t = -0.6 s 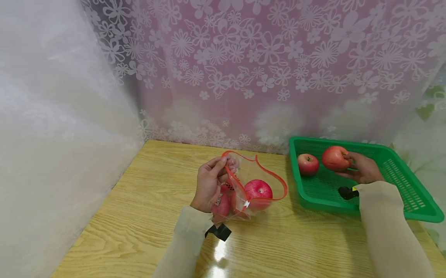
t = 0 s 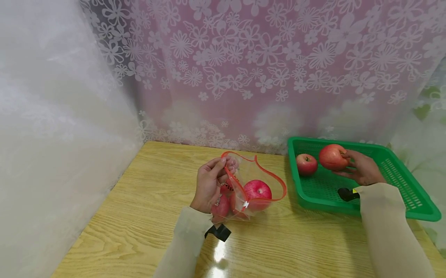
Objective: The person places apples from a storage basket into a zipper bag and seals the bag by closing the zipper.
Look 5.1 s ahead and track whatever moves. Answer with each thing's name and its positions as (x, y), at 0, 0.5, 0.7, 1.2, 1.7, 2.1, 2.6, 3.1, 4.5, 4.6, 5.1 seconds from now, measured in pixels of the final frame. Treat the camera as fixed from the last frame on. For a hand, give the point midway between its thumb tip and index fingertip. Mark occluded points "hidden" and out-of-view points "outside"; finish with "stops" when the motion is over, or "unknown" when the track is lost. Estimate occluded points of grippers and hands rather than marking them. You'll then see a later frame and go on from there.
large red apple: (333, 158) (332, 158) (330, 158) (328, 161) (324, 162) (320, 164) (312, 167) (301, 172) (267, 179) (267, 179) (258, 177)
right hand: (344, 152) (343, 151) (343, 151) (338, 153) (337, 154) (333, 156) (323, 159) (308, 162) (275, 167) (274, 167) (268, 164)

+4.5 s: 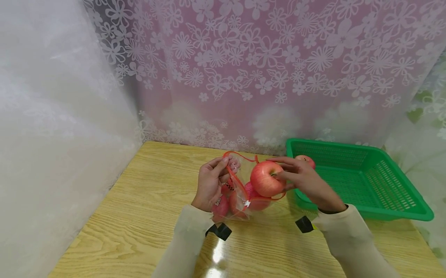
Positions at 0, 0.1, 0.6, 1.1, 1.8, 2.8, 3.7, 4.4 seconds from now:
large red apple: (268, 178) (267, 178) (259, 176) (251, 176) stops
right hand: (275, 167) (274, 166) (268, 164) (266, 165) (272, 164) (282, 164) (285, 169) (282, 179)

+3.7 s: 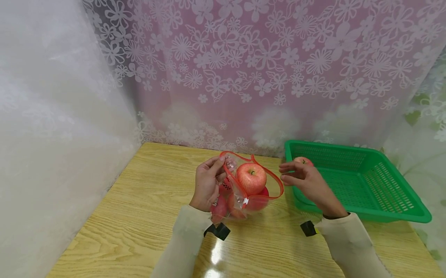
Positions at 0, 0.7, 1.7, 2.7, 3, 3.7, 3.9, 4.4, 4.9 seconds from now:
clear zipper bag with red rim: (242, 192) (242, 192) (241, 192) (247, 192) (247, 193) (251, 197) stops
right hand: (284, 171) (281, 180) (281, 179) (284, 163) (284, 167) (288, 173) (288, 173) (291, 171) (295, 168)

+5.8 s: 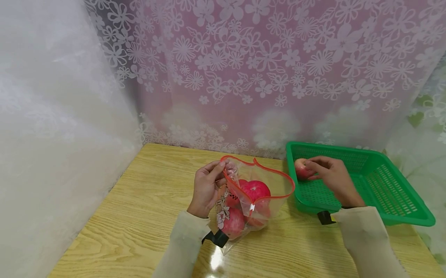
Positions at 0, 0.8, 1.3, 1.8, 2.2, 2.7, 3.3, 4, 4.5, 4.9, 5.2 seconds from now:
right hand: (308, 162) (317, 159) (320, 158) (322, 156) (324, 156) (324, 156) (319, 159) (318, 164) (315, 164) stops

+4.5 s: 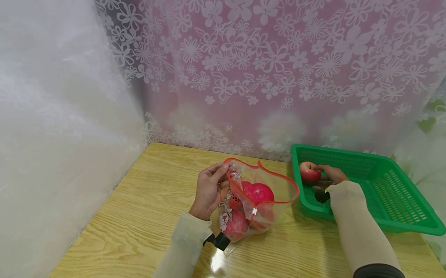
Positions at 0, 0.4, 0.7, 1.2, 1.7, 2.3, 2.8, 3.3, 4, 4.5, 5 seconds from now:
red apple with pale top: (309, 172) (309, 171) (309, 170) (309, 171) (310, 172) (310, 172) (310, 170) (310, 169) (312, 167) (313, 165) (314, 163)
right hand: (321, 167) (319, 166) (319, 167) (319, 168) (320, 169) (319, 168) (320, 167) (321, 166) (322, 163) (324, 159) (323, 157)

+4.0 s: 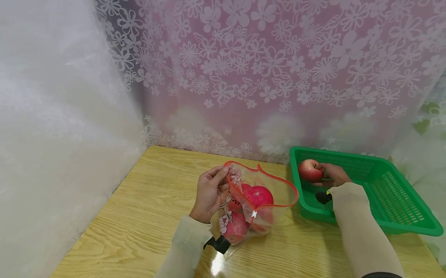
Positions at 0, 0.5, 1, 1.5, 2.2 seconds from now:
right hand: (321, 166) (323, 163) (322, 161) (325, 158) (329, 158)

